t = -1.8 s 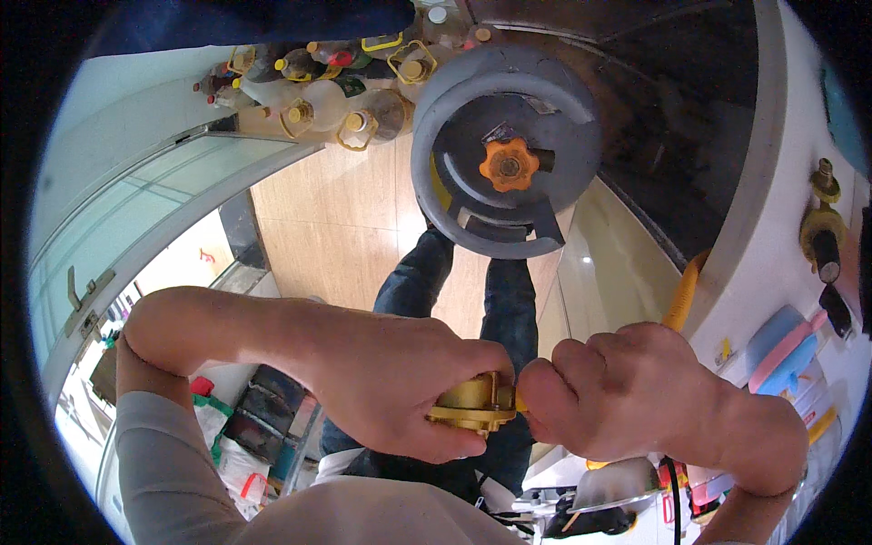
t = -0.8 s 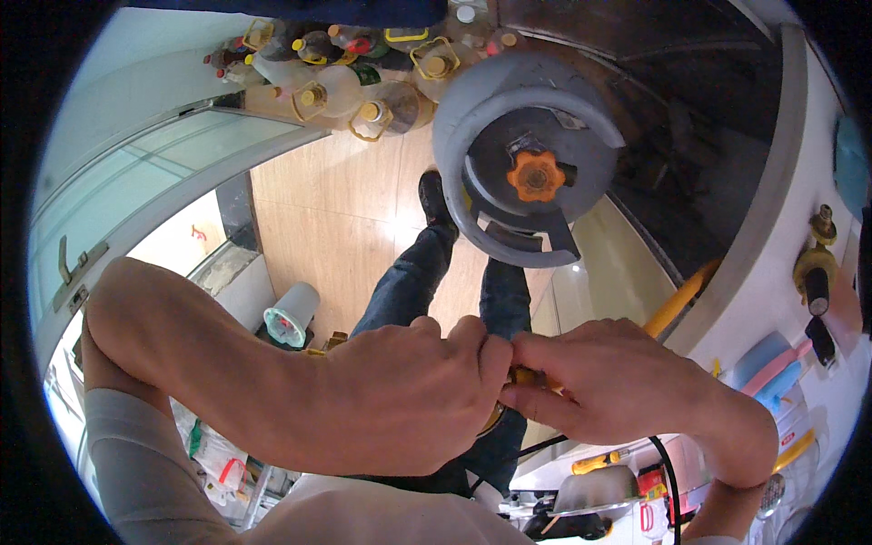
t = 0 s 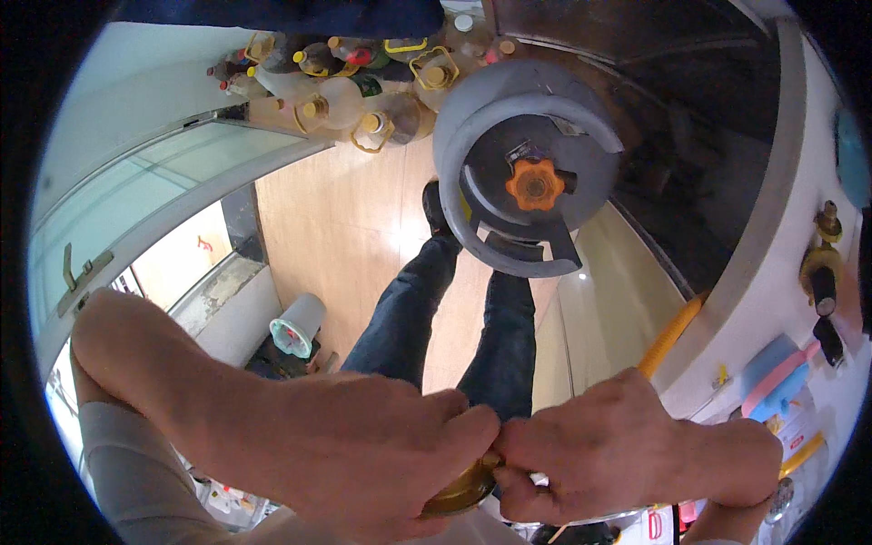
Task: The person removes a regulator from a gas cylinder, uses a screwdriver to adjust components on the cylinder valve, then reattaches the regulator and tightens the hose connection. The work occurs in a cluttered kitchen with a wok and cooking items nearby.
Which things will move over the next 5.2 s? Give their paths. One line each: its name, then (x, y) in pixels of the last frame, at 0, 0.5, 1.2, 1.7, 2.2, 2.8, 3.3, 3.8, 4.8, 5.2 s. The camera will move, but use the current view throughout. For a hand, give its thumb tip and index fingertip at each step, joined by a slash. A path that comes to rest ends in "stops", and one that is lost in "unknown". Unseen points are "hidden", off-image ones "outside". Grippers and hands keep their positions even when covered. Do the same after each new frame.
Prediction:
shiny gold gas regulator with blue label: (461, 488) (447, 486) (397, 472) (425, 472) (464, 407) (457, 437) (392, 449) (321, 434) (764, 287) (777, 320)
yellow corrugated gas hose: (664, 346) (656, 355) (647, 350) (654, 342) (672, 344) (675, 341) (671, 332) (676, 315) (648, 280) (638, 268)
left hand: (441, 510)/(451, 444) outside/(461, 491) (439, 470)/(470, 518) (453, 446)/(466, 480) (445, 434)/(498, 361) (446, 492)/(480, 416) (413, 453)/(446, 461) (289, 503)/(373, 407) (721, 321)/(783, 331) (812, 245)/(853, 250)
right hand: (511, 469)/(531, 456) (502, 509)/(526, 482) (496, 509)/(521, 479) (508, 458)/(524, 440) (510, 415)/(524, 378) (513, 464)/(533, 423) (506, 436)/(529, 431) (502, 374)/(534, 345) (503, 293)/(536, 229) (504, 299)/(528, 257)

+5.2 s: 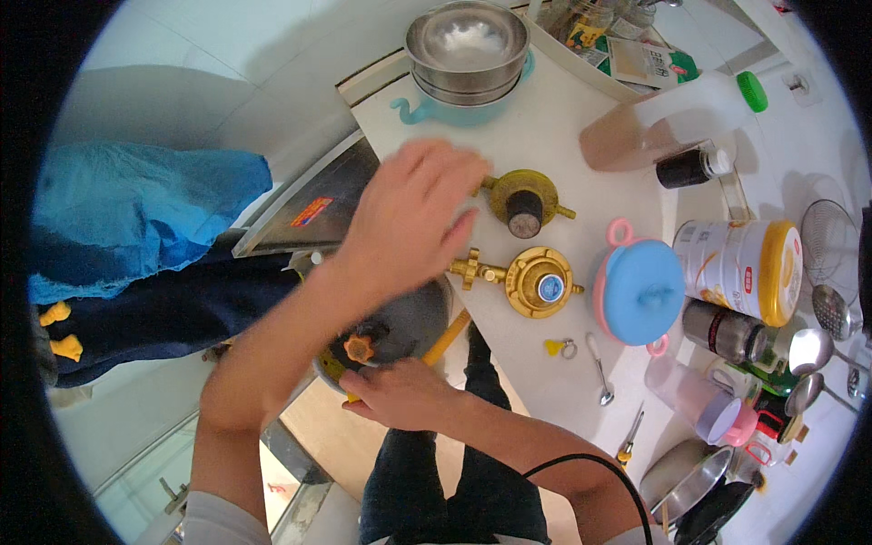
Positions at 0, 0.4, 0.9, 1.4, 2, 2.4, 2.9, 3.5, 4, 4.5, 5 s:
dull yellow gas regulator with black knob: (523, 200) (535, 203) (287, 307) (320, 413) (330, 436) (333, 448) (348, 460) (355, 454) (361, 452) (360, 455) (371, 447)
yellow corrugated gas hose: (443, 341) (449, 336) (451, 328) (393, 387) (386, 396) (395, 419) (431, 364) (432, 357) (434, 356) (435, 365) (441, 356)
left hand: (467, 220)/(486, 166) (498, 224)/(555, 178) (312, 351)/(273, 253) (341, 449)/(309, 376) (342, 458)/(311, 404) (337, 465)/(316, 414) (347, 472)/(331, 421) (357, 471)/(340, 416) (361, 465)/(344, 412) (360, 484)/(358, 430) (380, 476)/(366, 415)
right hand: (358, 409)/(360, 385) (370, 397)/(365, 374) (381, 390)/(361, 364) (399, 403)/(370, 376) (389, 411)/(375, 393) (399, 429)/(384, 413) (411, 446)/(389, 426) (419, 438)/(389, 418) (416, 437)/(393, 414) (421, 447)/(396, 424) (424, 426)/(393, 411)

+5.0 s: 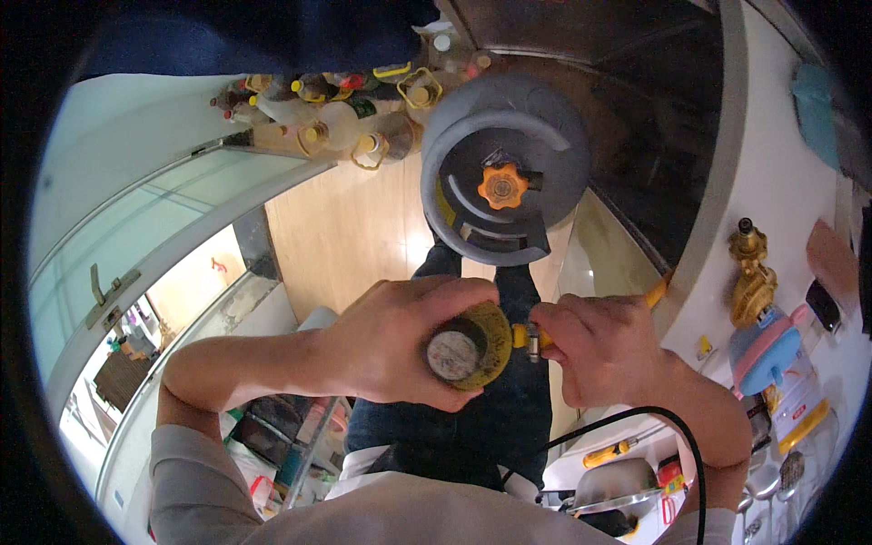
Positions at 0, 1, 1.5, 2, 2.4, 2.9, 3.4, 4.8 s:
dull yellow gas regulator with black knob: (469, 346) (451, 305) (460, 313) (472, 324) (464, 319) (458, 318) (446, 319) (416, 348)
yellow corrugated gas hose: (654, 294) (614, 271) (615, 275) (620, 279) (616, 275) (612, 280) (603, 278) (583, 308)
yellow and black screwdriver: (613, 451) (613, 451) (611, 436) (516, 412) (519, 388) (494, 383) (479, 388) (572, 329)
left hand: (468, 398)/(491, 300) (544, 287)/(531, 291) (551, 285)/(532, 297) (556, 294)/(540, 301) (560, 300)/(535, 289) (559, 315)/(527, 287) (530, 309)/(517, 292) (483, 350)/(502, 321)
right hand: (554, 350)/(541, 317) (609, 445)/(635, 452) (595, 446)/(604, 449) (512, 443)/(536, 435) (512, 421)/(543, 416) (504, 413)/(500, 395) (484, 419)/(471, 400) (541, 323)/(521, 316)

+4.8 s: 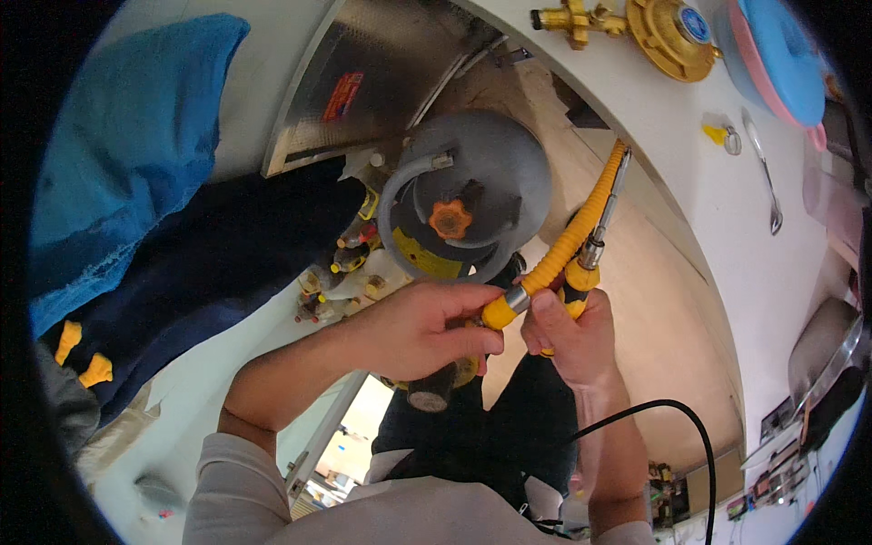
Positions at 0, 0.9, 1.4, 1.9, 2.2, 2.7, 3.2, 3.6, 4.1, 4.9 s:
dull yellow gas regulator with black knob: (439, 380) (380, 350) (350, 332) (428, 379) (435, 375) (450, 374) (432, 367) hidden hidden hidden
yellow corrugated gas hose: (570, 243) (573, 238) (573, 239) (561, 231) (551, 220) (552, 223) (559, 226) (567, 235) (575, 235) (572, 220)
yellow and black screwdriver: (586, 266) (582, 280) (574, 294) (577, 253) (581, 224) (581, 223) (575, 352) (585, 363) (593, 359) (588, 344)
left hand: (495, 349)/(514, 313) (483, 336)/(477, 293) (477, 337)/(475, 317) (471, 320)/(490, 286) (470, 289)/(510, 274) (486, 294)/(511, 276) (477, 311)/(487, 274) (483, 331)/(487, 284) (492, 329)/(493, 287) (500, 310)/(498, 267)
right hand: (532, 290)/(525, 296) (534, 302)/(518, 272) (503, 322)/(506, 293) (519, 283)/(507, 261) (515, 249)/(511, 249) (521, 254)/(519, 257) (590, 374)/(576, 327) (590, 391)/(578, 336) (606, 389)/(583, 342) (603, 372)/(583, 331)

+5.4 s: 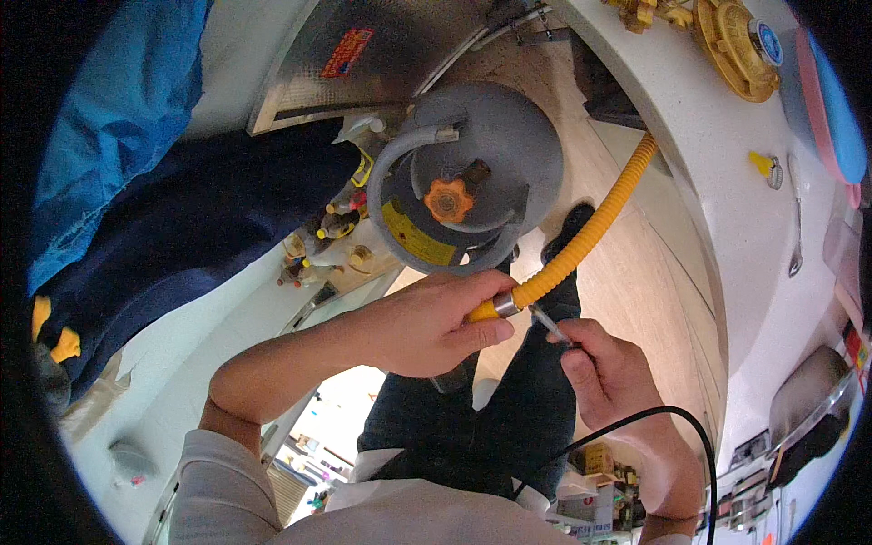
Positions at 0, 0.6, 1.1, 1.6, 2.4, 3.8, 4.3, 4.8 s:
dull yellow gas regulator with black knob: (454, 375) (450, 369) (446, 364) (453, 376) (457, 363) hidden (372, 325) (370, 326)
yellow corrugated gas hose: (593, 233) (607, 247) (568, 217) (570, 217) (571, 208) (598, 230) (600, 224) (607, 228)
yellow and black screwdriver: (561, 338) (553, 334) (529, 306) (593, 312) (533, 273) (563, 307) (557, 319) (617, 381)
left hand: (505, 339)/(505, 298) (522, 349)/(524, 290) (482, 249)/(536, 253) (486, 236)/(557, 276) (517, 227)/(560, 265) (507, 336)/(522, 278) (512, 342)/(515, 285) (512, 344)/(520, 291)
right hand: (566, 362)/(564, 340) (555, 344)/(557, 340) (540, 317)/(534, 300) (541, 307)/(535, 293) (538, 291)/(533, 288) (570, 315)/(566, 301) (570, 332)/(564, 307) (563, 355)/(558, 324)

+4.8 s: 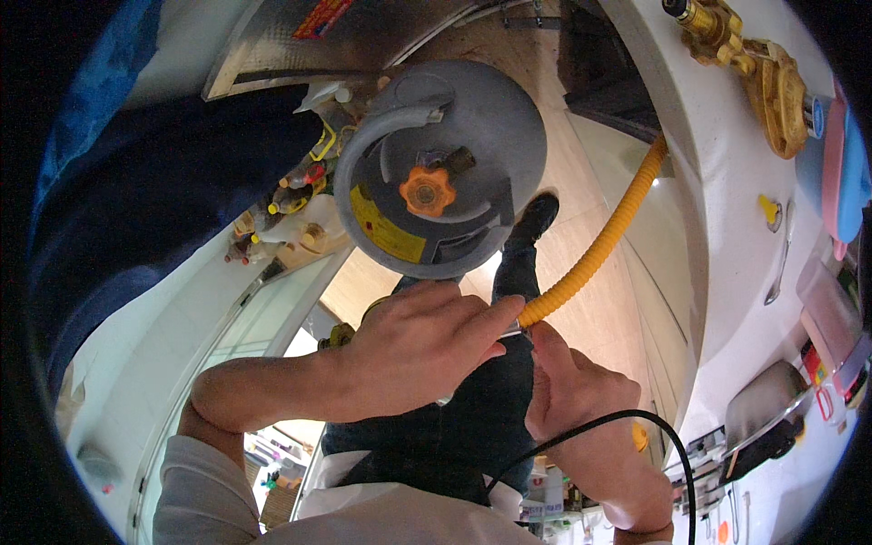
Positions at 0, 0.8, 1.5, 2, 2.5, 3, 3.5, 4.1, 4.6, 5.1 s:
dull yellow gas regulator with black knob: (339, 337) (393, 353) (447, 368) (452, 385) (444, 390) (435, 391) (427, 390) (447, 373) (468, 364) (437, 331)
yellow corrugated gas hose: (604, 244) (598, 231) (575, 212) (581, 222) (576, 226) (572, 223) (573, 225) (575, 207) (582, 203) (564, 196)
yellow and black screwdriver: (599, 395) (603, 391) (588, 329) (602, 339) (595, 338) (591, 337) (592, 336) hidden hidden (521, 384)
left hand: (495, 357)/(507, 301) (505, 340)/(517, 284) (479, 281)/(516, 273) (482, 281)/(523, 261) (473, 276)/(516, 265) (469, 270)/(513, 274) (473, 275)/(509, 276) (484, 241)/(527, 247) (507, 262)/(538, 252) (478, 260)/(491, 248)
right hand: (544, 366)/(541, 335) (543, 344)/(545, 313) (556, 305)/(544, 273) (557, 312)/(549, 276) (548, 318)/(539, 284) (545, 317)/(537, 285) (541, 318)/(535, 298) (658, 327)/(660, 303) (724, 354)/(719, 330) (521, 355)/(509, 347)

